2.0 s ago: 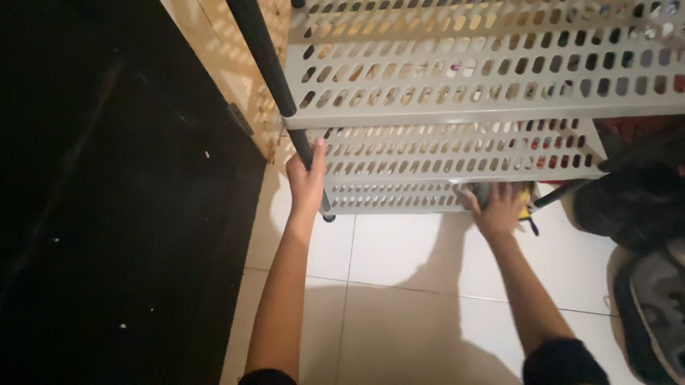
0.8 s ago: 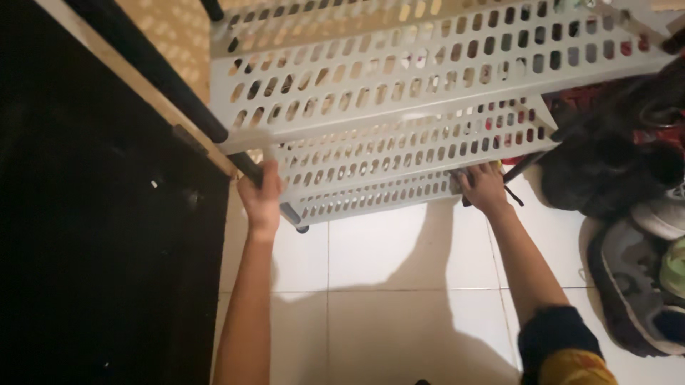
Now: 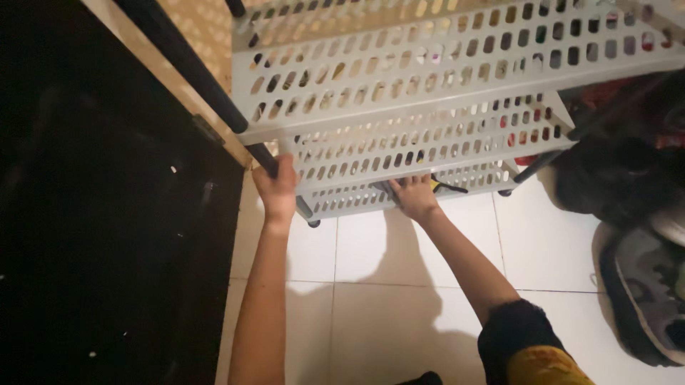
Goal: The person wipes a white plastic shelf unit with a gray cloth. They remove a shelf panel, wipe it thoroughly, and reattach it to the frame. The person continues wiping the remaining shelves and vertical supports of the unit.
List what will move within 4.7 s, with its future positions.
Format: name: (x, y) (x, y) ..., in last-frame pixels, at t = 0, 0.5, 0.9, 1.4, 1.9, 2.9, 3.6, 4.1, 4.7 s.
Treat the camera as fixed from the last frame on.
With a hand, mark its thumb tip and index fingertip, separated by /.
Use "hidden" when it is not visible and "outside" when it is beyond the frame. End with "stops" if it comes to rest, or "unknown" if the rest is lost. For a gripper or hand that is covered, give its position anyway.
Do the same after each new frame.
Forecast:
gray and yellow cloth: (407, 187) (363, 201) (335, 203) (371, 209) (473, 196) (364, 210) (456, 196) (326, 223) (351, 160)
left hand: (288, 155)/(288, 175) (289, 153)/(294, 171) (296, 157)/(300, 168) (291, 160)/(297, 176) (284, 155)/(293, 175) (280, 153)/(287, 174) (282, 152)/(291, 172) stops
right hand: (399, 202)/(392, 176) (361, 214)/(356, 196) (326, 195)/(327, 193) (351, 186)/(350, 173) (459, 162)/(463, 141) (376, 229)/(359, 209) (462, 215)/(452, 198) (343, 245)/(324, 230) (350, 181)/(343, 157)

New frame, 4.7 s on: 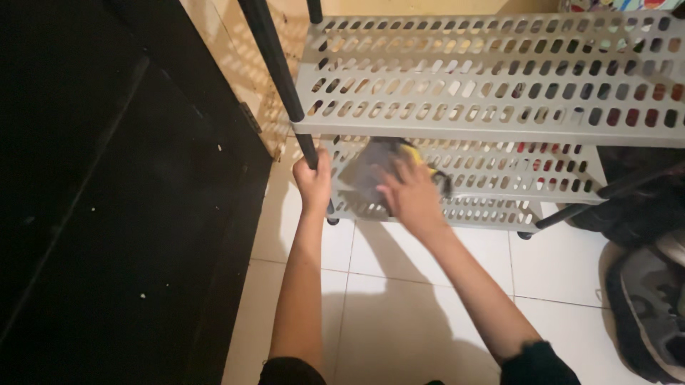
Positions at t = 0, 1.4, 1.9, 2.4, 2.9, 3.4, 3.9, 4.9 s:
gray and yellow cloth: (385, 168) (542, 157) (441, 147) (337, 145) (340, 150) (358, 176) (476, 179) (362, 116)
left hand: (323, 150)/(324, 168) (323, 138)/(324, 161) (327, 140)/(327, 164) (321, 137)/(323, 161) (325, 144)/(320, 150) (330, 145)/(323, 151) stops
right hand: (381, 187)/(378, 164) (527, 139)/(532, 129) (432, 114)/(439, 93) (323, 131)/(324, 107) (339, 181)/(327, 152) (371, 212)/(346, 195) (488, 208)/(475, 204) (363, 167)/(355, 152)

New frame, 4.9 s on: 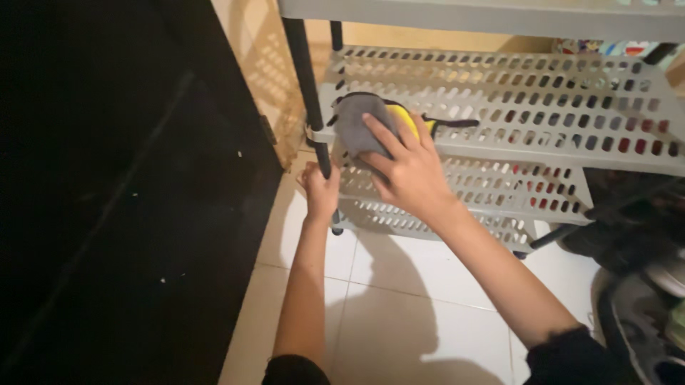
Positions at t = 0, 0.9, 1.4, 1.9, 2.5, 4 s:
gray and yellow cloth: (371, 127) (387, 116) (386, 83) (369, 79) (555, 87) (344, 84)
left hand: (336, 163)/(331, 173) (339, 135)/(320, 124) (339, 140)/(330, 133) (338, 139)/(328, 129) (333, 137)/(325, 126) (335, 142)/(326, 133)
right hand: (371, 173)/(364, 158) (382, 141)/(384, 111) (371, 80)/(381, 51) (351, 77)/(362, 48) (543, 65)/(560, 44) (327, 106)/(329, 77)

